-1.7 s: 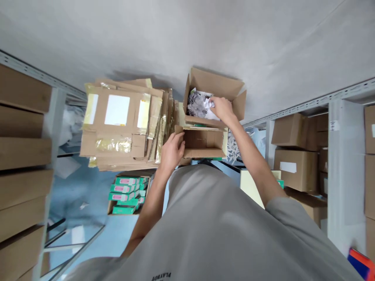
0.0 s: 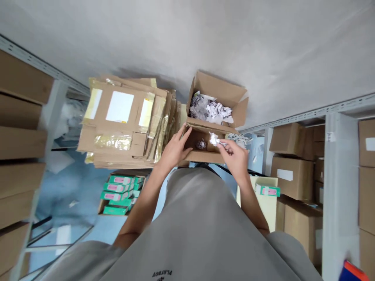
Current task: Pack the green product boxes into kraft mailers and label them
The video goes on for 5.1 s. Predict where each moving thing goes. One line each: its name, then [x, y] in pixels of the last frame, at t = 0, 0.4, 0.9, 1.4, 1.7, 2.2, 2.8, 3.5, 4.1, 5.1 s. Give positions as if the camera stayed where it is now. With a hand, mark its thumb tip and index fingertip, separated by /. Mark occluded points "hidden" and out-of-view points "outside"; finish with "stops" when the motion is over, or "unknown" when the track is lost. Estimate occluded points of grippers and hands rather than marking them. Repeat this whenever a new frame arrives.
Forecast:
small kraft mailer box: [205, 144] [203, 147] [243, 187] [263, 229] [261, 230] [262, 230] [260, 227] [263, 229] [262, 229] [259, 229]
green and pink product box: [268, 190] [268, 190] [268, 190] [268, 190] [268, 190] [269, 189] [290, 229] [266, 235] [263, 234] [261, 228]
crumpled white paper wad: [201, 144] [199, 147] [241, 182] [262, 227] [260, 227] [261, 226] [261, 226] hidden hidden hidden
crumpled white paper wad: [214, 140] [211, 146] [251, 189] [265, 237] [261, 237] [262, 233] [262, 233] hidden hidden hidden
left hand: [190, 148]/[192, 127] [190, 149]/[191, 126] [233, 182]/[250, 167] [258, 219]/[275, 214] [258, 222]/[271, 218] [259, 194]/[266, 180] [278, 228]/[287, 219] [264, 222]/[271, 230] [260, 221]/[269, 230] [262, 215]/[266, 217]
right hand: [220, 145]/[218, 142] [222, 151]/[221, 152] [253, 199]/[249, 198] [264, 245]/[260, 242] [260, 245]/[257, 242] [263, 243]/[263, 241] [256, 237]/[264, 236] [259, 243]/[269, 243] [256, 244]/[265, 242] [255, 244]/[262, 237]

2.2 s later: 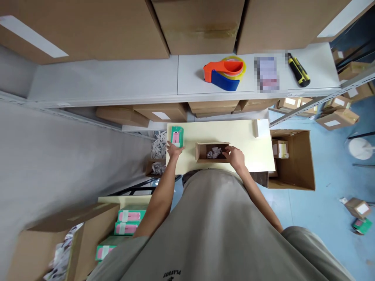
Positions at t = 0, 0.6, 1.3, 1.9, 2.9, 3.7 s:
small kraft mailer box: [213, 153] [213, 152] [211, 152] [212, 152] [212, 155] [112, 247]
green and pink product box: [177, 137] [195, 138] [216, 152] [218, 151] [212, 153] [111, 242]
left hand: [184, 148]/[168, 141] [192, 157]/[184, 142] [200, 157]/[209, 146] [203, 157]/[212, 145] [194, 157]/[199, 150] [103, 275]/[95, 269]
right hand: [224, 153]/[224, 150] [221, 158]/[222, 146] [224, 159]/[226, 143] [229, 157]/[228, 144] [229, 159]/[224, 146] [126, 220]/[108, 218]

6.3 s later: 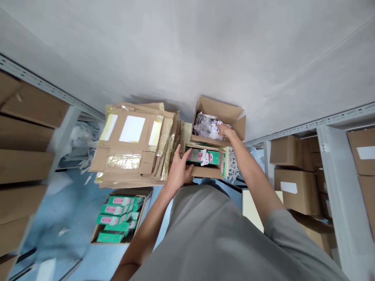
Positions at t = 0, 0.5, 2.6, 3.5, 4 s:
small kraft mailer box: [204, 161] [203, 162] [279, 254] [290, 264] [290, 266]
green and pink product box: [204, 157] [204, 157] [269, 243] [275, 252] [275, 252]
crumpled white paper wad: [204, 157] [204, 157] [270, 240] [276, 245] [276, 245]
crumpled white paper wad: [220, 126] [230, 124] [271, 247] [278, 253] [278, 253]
right hand: [219, 133]/[216, 126] [224, 134]/[223, 125] [274, 261]/[273, 257] [285, 268]/[290, 265] [277, 266]/[284, 264]

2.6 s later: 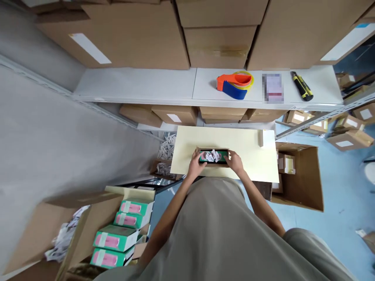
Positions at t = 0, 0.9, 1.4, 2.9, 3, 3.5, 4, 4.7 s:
orange and blue tape dispenser: [235, 84] [235, 84] [235, 84] [231, 84] [231, 85] [224, 142] [217, 156] [216, 163]
right hand: [226, 156]/[225, 154] [225, 153]/[225, 144] [224, 161]/[224, 151] [228, 92]/[234, 82] [229, 94]/[233, 83] [221, 144]/[223, 146] [215, 162]/[217, 161] [217, 171]/[220, 165]

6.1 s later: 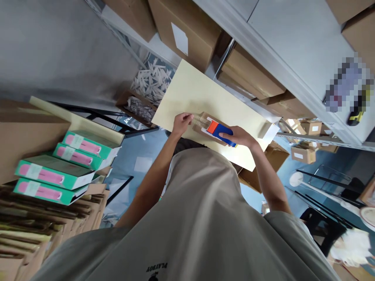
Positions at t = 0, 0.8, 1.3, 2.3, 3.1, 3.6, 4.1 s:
small kraft mailer box: [210, 128] [213, 129] [214, 129] [214, 131] [216, 125] [216, 120] [217, 120]
orange and blue tape dispenser: [221, 133] [226, 135] [247, 149] [241, 142] stops
left hand: [195, 114]/[193, 118] [201, 119]/[196, 119] [200, 119]/[196, 117] [200, 120]/[197, 120] [203, 124]/[195, 122] [198, 126]/[193, 125] [208, 141]/[205, 140]
right hand: [217, 135]/[224, 138] [221, 139]/[229, 143] [239, 150]/[247, 154] [237, 143]/[239, 143] [219, 136]/[222, 129] [222, 138]/[222, 130] [234, 143]/[236, 141]

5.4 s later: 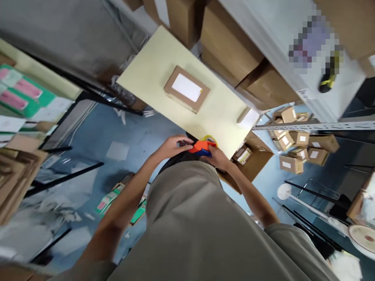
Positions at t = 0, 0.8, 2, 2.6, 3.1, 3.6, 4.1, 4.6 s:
orange and blue tape dispenser: [203, 147] [195, 135] [213, 120] [203, 126] [212, 136] [212, 107] [181, 116] [216, 125]
left hand: [194, 146]/[193, 144] [182, 132]/[181, 131] [184, 104]/[180, 101] [192, 98]/[181, 86] [180, 95]/[163, 84] [180, 96]/[171, 80] [198, 102]/[191, 85] [198, 102]/[195, 81]
right hand: [201, 157]/[202, 148] [196, 146]/[200, 138] [210, 126]/[216, 122] [200, 133]/[202, 129] [206, 140]/[209, 138] [207, 114]/[210, 108] [178, 124]/[174, 121] [210, 131]/[212, 128]

